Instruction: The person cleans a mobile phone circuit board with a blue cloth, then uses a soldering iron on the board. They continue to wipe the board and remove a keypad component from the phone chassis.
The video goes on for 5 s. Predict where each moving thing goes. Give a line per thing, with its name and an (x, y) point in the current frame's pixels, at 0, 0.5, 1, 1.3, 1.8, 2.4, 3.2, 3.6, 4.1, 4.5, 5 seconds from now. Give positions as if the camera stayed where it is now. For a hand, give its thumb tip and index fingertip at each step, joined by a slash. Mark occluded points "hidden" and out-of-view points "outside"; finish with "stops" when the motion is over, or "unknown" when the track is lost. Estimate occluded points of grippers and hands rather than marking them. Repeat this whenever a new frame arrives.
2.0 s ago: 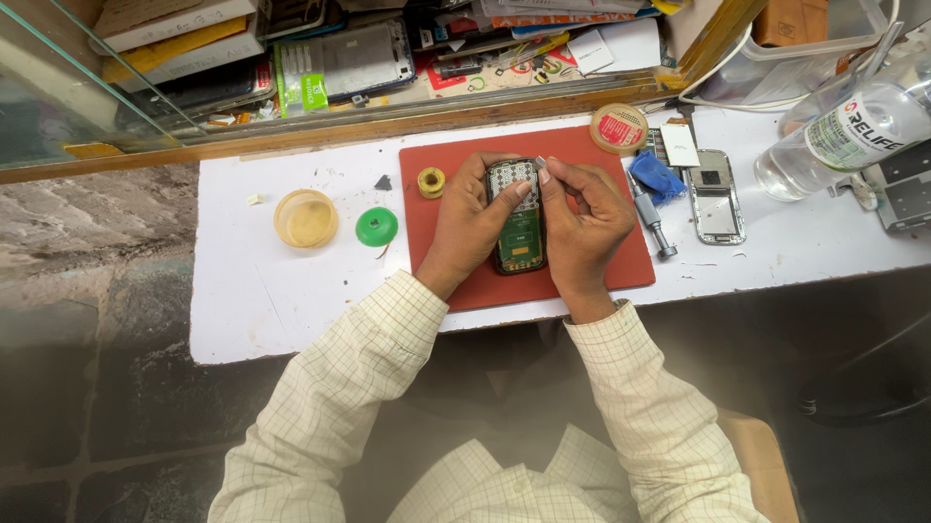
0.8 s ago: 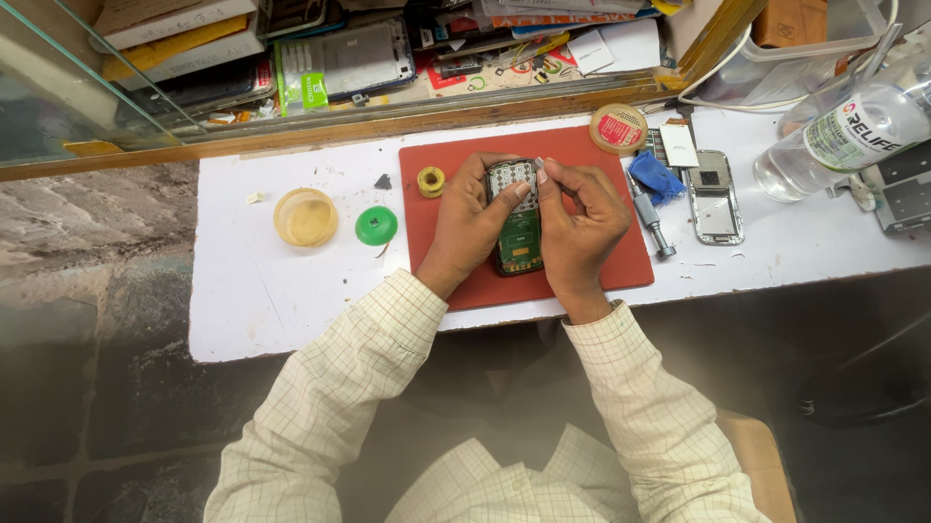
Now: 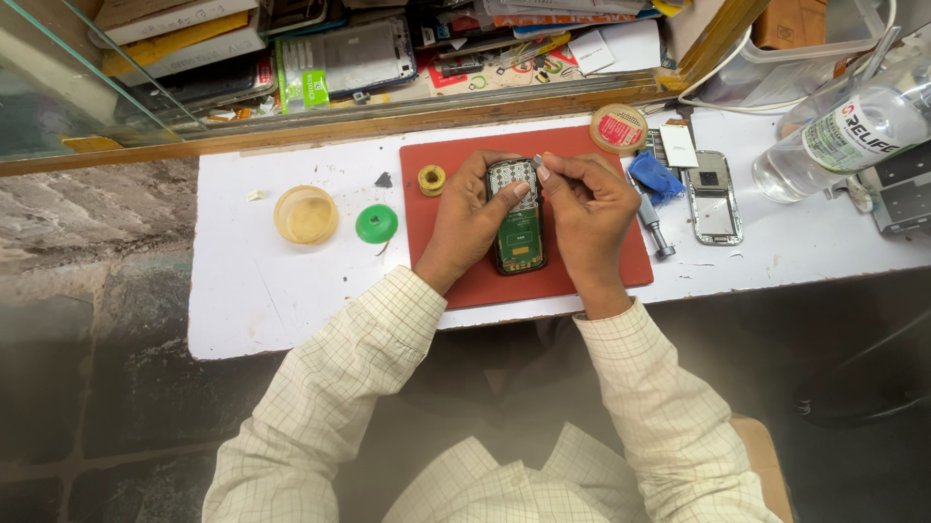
opened phone chassis with green circuit board: (516, 216) (517, 218) (518, 216) (517, 217) (518, 217) (531, 235) (498, 158) (501, 166) (520, 188) stops
small metal blade: (538, 160) (539, 164) (543, 161) (542, 162) (544, 162) (539, 188) (529, 204) (572, 193) (544, 190) stops
left hand: (524, 187)/(521, 164) (526, 188)/(522, 164) (528, 188)/(523, 166) (528, 187)/(523, 167) (529, 188)/(526, 164) (540, 231)/(533, 160) (511, 191)/(516, 173) (515, 200)/(510, 171) (526, 227)/(525, 194) stops
right hand: (542, 171)/(547, 158) (546, 171)/(550, 161) (547, 173)/(553, 161) (544, 172)/(551, 161) (548, 173)/(555, 160) (549, 198)/(544, 186) (539, 206)/(543, 202) (574, 203)/(584, 191) (558, 195)/(552, 184) (557, 198)/(547, 188) (558, 199)/(545, 190)

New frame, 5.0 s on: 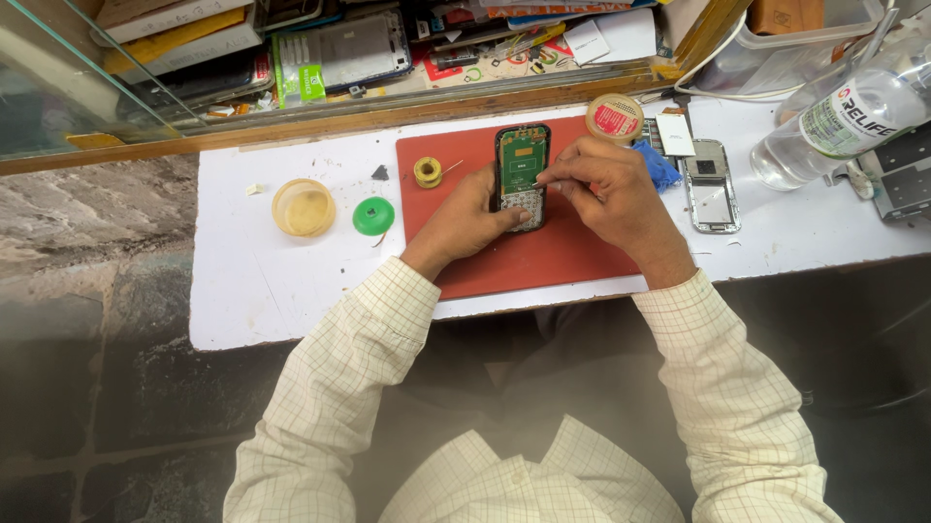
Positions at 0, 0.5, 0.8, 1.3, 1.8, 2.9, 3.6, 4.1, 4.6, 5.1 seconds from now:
left hand: (529, 217)/(529, 182) (527, 209)/(518, 151) (528, 205)/(522, 144) (526, 206)/(524, 154) (524, 206)/(524, 165) stops

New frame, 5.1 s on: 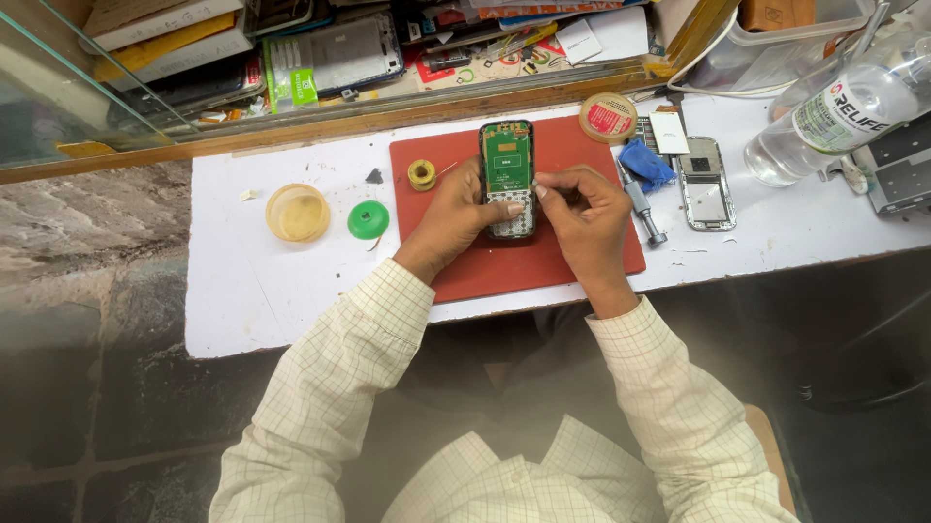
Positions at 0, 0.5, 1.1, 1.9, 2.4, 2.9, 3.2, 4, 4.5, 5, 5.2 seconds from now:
opened phone chassis with green circuit board: (508, 180) (505, 174) (516, 173) (514, 191) stops
left hand: (518, 208)/(515, 171) (520, 204)/(514, 159) (509, 211)/(502, 171) (498, 188)/(504, 170) (503, 190)/(508, 172) stops
right hand: (540, 189)/(539, 182) (551, 183)/(556, 168) (533, 193)/(535, 174) (531, 184)/(531, 172) stops

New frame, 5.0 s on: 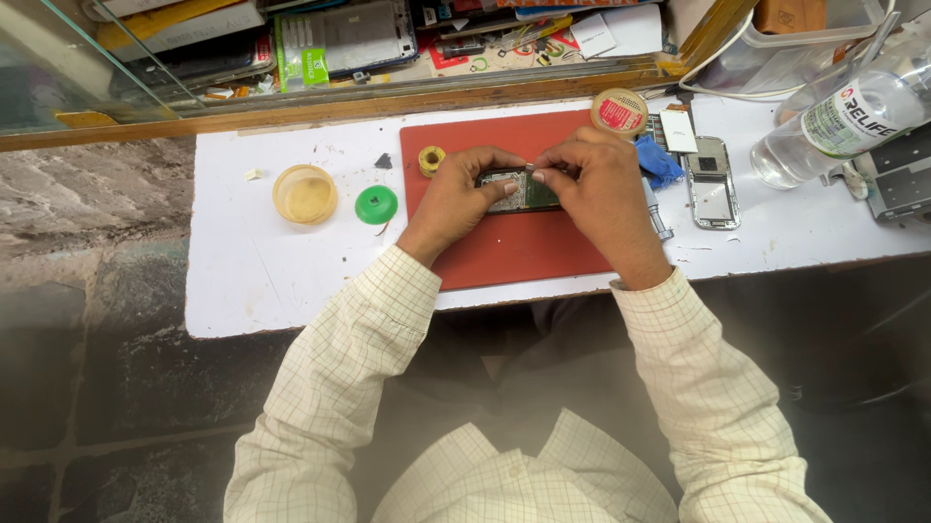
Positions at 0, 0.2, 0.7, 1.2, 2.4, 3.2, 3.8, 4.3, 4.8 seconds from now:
small metal blade: (529, 169) (529, 170) (528, 168) (532, 167) (564, 175) (552, 167) (547, 169) stops
left hand: (516, 186)/(524, 168) (516, 187)/(524, 169) (515, 186)/(522, 167) (516, 186)/(523, 167) (513, 182)/(517, 160) (511, 181)/(509, 170) (505, 174)/(502, 159) stops
right hand: (537, 175)/(541, 163) (538, 174)/(539, 162) (537, 173)/(539, 162) (540, 173)/(539, 162) (562, 175)/(569, 167) (554, 172)/(565, 167) (548, 172)/(558, 167) stops

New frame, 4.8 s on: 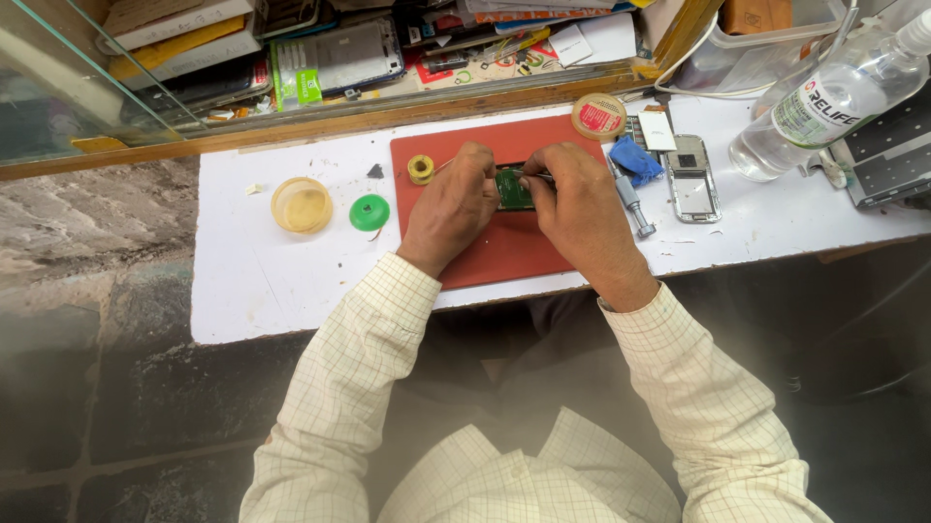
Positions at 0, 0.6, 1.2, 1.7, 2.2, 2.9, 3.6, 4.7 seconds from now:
opened phone chassis with green circuit board: (511, 187) (511, 187) (513, 185) (515, 185) (525, 183) (536, 182) (517, 194) (497, 159)
small metal blade: (525, 174) (527, 172) (529, 171) (531, 171) (534, 158) (541, 152) (522, 161) (625, 188)
left hand: (490, 180)/(488, 165) (487, 184)/(483, 171) (492, 191)/(500, 161) (499, 186)/(496, 175) (505, 187)/(498, 178) (517, 203)/(511, 188) (499, 179)/(510, 179) (485, 166)/(487, 141)
right hand: (528, 179)/(535, 171) (532, 176)/(539, 169) (532, 174)/(543, 167) (534, 173)/(544, 165) (538, 162)/(549, 154) (546, 156)/(554, 146) (519, 164)/(529, 152) (639, 200)/(645, 196)

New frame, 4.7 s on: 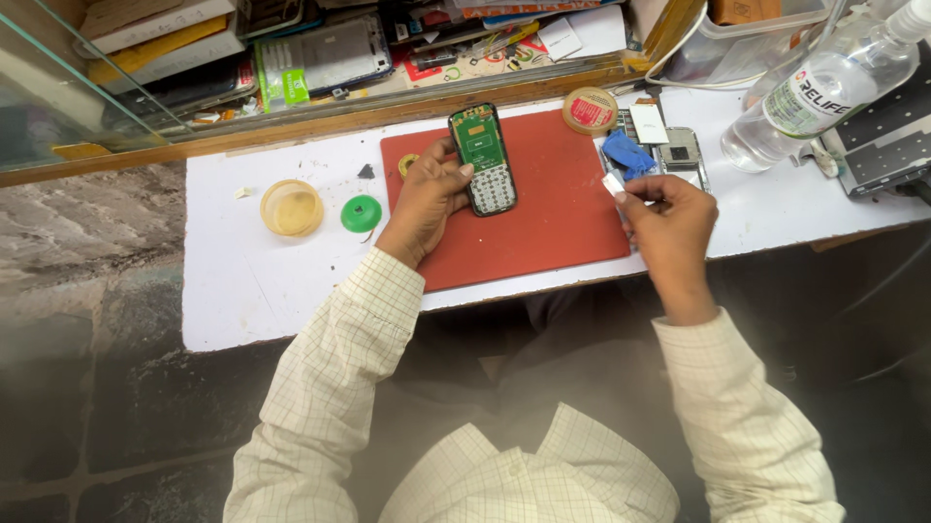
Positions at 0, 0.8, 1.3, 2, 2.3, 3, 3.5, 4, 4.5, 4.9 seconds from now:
left hand: (471, 165)/(473, 140) (463, 156)/(478, 146) (466, 158)/(478, 147) (467, 158)/(480, 144) (469, 159)/(479, 142) (477, 188)/(480, 140) (484, 188)/(479, 138) (480, 186)/(465, 140) (466, 186)/(453, 144) (467, 182)/(450, 143)
right hand: (626, 196)/(632, 192) (503, 203)/(498, 178) (496, 194)/(480, 178) (494, 197)/(485, 182) (498, 201)/(491, 191) (504, 203)/(497, 184) (498, 199)/(490, 171) (497, 193)/(497, 177) (471, 194)/(497, 176) (473, 196)/(494, 175)

